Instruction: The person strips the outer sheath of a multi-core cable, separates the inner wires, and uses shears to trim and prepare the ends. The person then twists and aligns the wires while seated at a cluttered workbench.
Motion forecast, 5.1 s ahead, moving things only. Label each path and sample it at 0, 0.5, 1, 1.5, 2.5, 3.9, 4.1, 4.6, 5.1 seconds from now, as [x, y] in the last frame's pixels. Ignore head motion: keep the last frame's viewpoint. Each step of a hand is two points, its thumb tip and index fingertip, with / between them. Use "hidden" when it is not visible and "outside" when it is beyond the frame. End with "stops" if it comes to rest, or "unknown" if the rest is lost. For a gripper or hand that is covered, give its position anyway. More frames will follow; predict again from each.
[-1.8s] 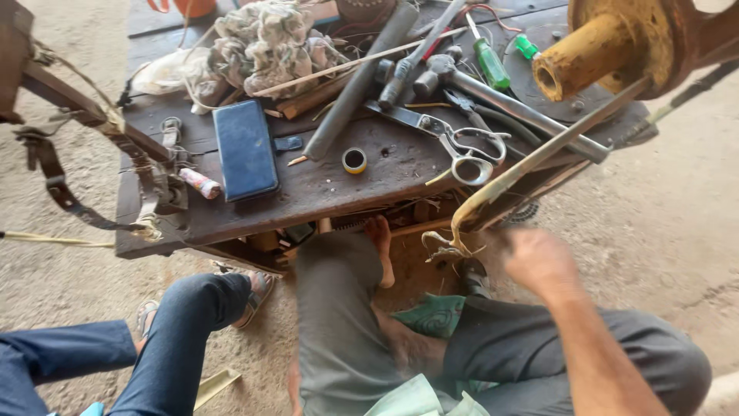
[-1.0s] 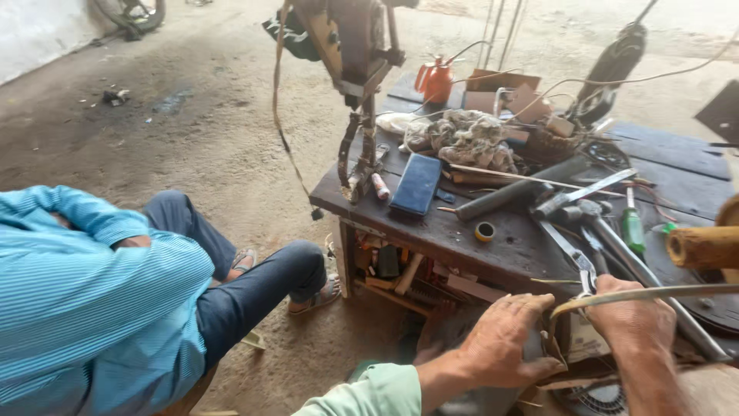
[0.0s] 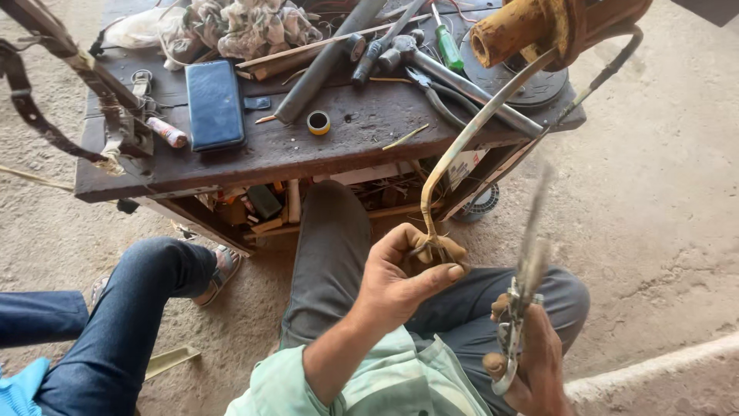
large metal shears: [516, 298] [495, 309] [497, 312] [495, 316] [498, 316] [488, 306] [485, 303] [482, 306] [480, 308]
beige multi-core cable: [456, 148] [470, 162] [464, 169] [472, 183] [471, 171] [475, 169] [475, 170] [475, 173] [472, 176]
left hand: [450, 272]/[433, 248] [437, 265]/[465, 251] [442, 273]/[461, 267] [476, 296]/[484, 280] [490, 297]/[497, 282] [483, 290]/[490, 276] [480, 290]/[488, 275] [477, 288]/[487, 273] [472, 291]/[482, 275]
right hand: [488, 358]/[503, 305] [467, 357]/[493, 317] [465, 358]/[498, 318] [456, 351]/[515, 318] [450, 353]/[500, 328] [438, 347]/[488, 322] [436, 350]/[493, 310] [436, 354]/[484, 314] [438, 362]/[475, 312]

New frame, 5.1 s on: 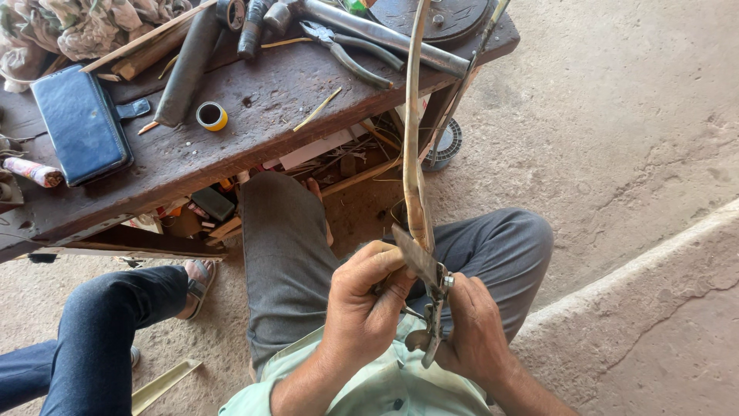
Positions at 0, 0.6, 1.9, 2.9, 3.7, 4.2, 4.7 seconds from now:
large metal shears: [435, 281] [433, 280] [360, 90] [332, 64] stops
beige multi-core cable: [411, 133] [405, 134] [381, 109] [380, 119] [380, 123] [417, 130] [420, 120]
left hand: [417, 272]/[424, 253] [409, 273]/[419, 253] [354, 258]/[342, 244] [352, 272]/[347, 249] [415, 352]/[407, 336] [484, 304]/[462, 308] [505, 282]/[486, 289]
right hand: [403, 345]/[434, 283] [395, 343]/[437, 288] [370, 130]/[399, 109] [397, 262]/[388, 226] [357, 240]/[353, 201] [447, 156]/[444, 146] [449, 136]/[454, 121]

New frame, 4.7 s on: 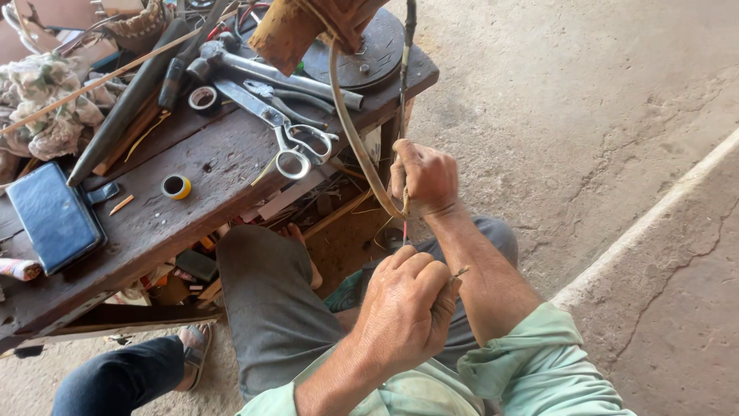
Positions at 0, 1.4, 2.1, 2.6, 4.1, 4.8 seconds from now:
beige multi-core cable: [360, 156] [365, 145] [392, 123] [388, 115] [367, 147] [367, 159]
left hand: [458, 286]/[443, 295] [496, 301]/[492, 295] [490, 280]/[488, 278] [468, 312]/[462, 307] [365, 252]/[374, 233] [359, 274]/[363, 258]
right hand: [396, 163]/[397, 150] [505, 114]/[471, 116] [503, 32]/[471, 41] [492, 4]/[467, 5] [394, 256]/[395, 285] [362, 234]/[363, 232]

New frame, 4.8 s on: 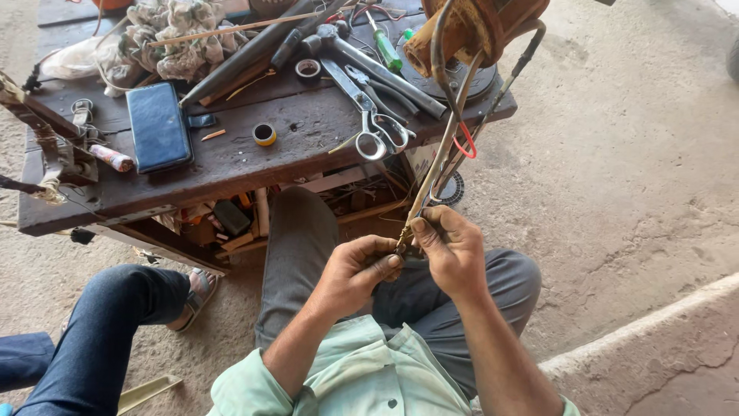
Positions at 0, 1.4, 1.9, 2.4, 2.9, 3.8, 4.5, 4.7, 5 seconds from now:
beige multi-core cable: [439, 159] [443, 162] [445, 164] [445, 163] [441, 158] [434, 150] [440, 160] [439, 143] [442, 132]
left hand: [397, 260]/[403, 248] [390, 281]/[389, 269] [392, 281]/[393, 268] [389, 285]/[384, 276] [416, 300]/[407, 291] [395, 243]/[400, 233] [377, 202]/[372, 197] [343, 155]/[338, 161] [337, 138]/[327, 141]
right hand: [416, 223]/[415, 222] [398, 261]/[397, 257] [399, 264]/[401, 259] [401, 269]/[409, 256] [400, 257]/[403, 245] [398, 260]/[395, 249] [477, 266]/[472, 255] [537, 255]/[529, 245] [568, 243]/[561, 229]

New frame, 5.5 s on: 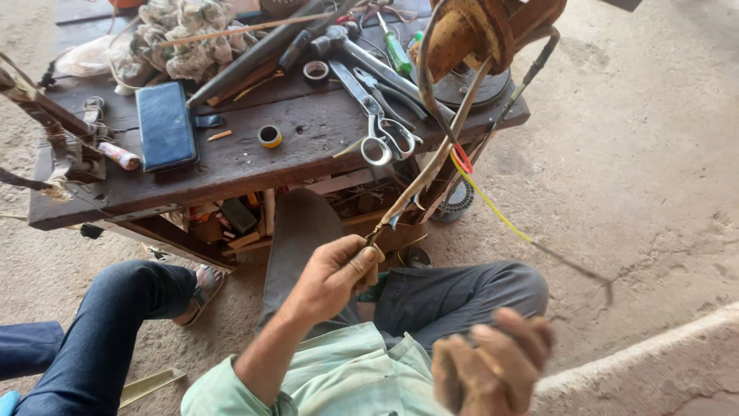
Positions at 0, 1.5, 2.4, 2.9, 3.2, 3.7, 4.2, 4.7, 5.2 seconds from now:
beige multi-core cable: [430, 168] [441, 163] [445, 157] [446, 149] [443, 146] [446, 146] [445, 160] stops
left hand: [372, 253]/[382, 261] [389, 238]/[398, 260] [403, 246]/[393, 218] [404, 224]/[393, 214] [402, 220]/[392, 212] [401, 214]/[402, 220] [410, 227]/[411, 228] [411, 240]/[409, 227] [419, 240]/[404, 236]
right hand: [440, 328]/[460, 321] [413, 225]/[406, 212] [418, 228]/[413, 221] [412, 221]/[412, 218] [414, 221]/[410, 218] [416, 223]/[413, 219] [411, 278]/[411, 246] [427, 245]/[423, 237] [430, 230]/[426, 227]

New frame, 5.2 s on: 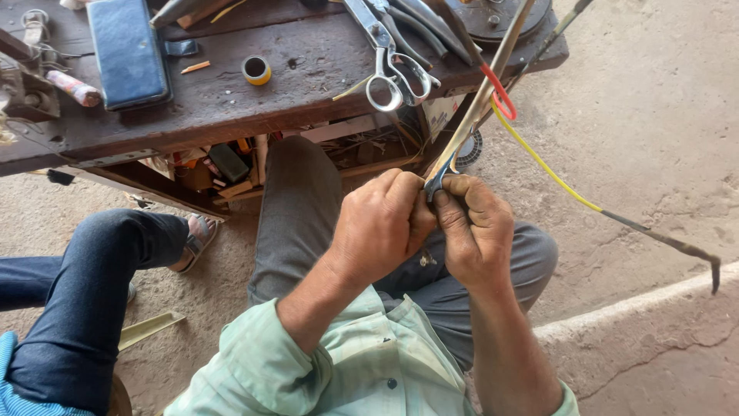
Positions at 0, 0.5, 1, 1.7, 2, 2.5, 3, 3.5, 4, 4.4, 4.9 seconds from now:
beige multi-core cable: [470, 116] [480, 116] [476, 116] [483, 115] [479, 116] [481, 115] [486, 112] [493, 97] [494, 110] [507, 108] [475, 115]
left hand: [429, 204]/[413, 199] [427, 203]/[426, 211] [427, 206]/[426, 194] [451, 232]/[454, 211] [438, 223]/[441, 202] [435, 208]/[432, 191] [447, 222]/[472, 193] [435, 209]/[468, 221] [501, 223]/[486, 221] [511, 223]/[486, 226] [440, 205]/[433, 187]
right hand: [442, 193]/[438, 189] [452, 201]/[451, 188] [444, 236]/[438, 209] [492, 230]/[471, 226] [477, 234]/[458, 224] [476, 243]/[468, 227] [489, 244]/[462, 240] [503, 260]/[470, 277] [556, 151]/[550, 151] [589, 96]/[603, 74] [585, 101]/[593, 84]

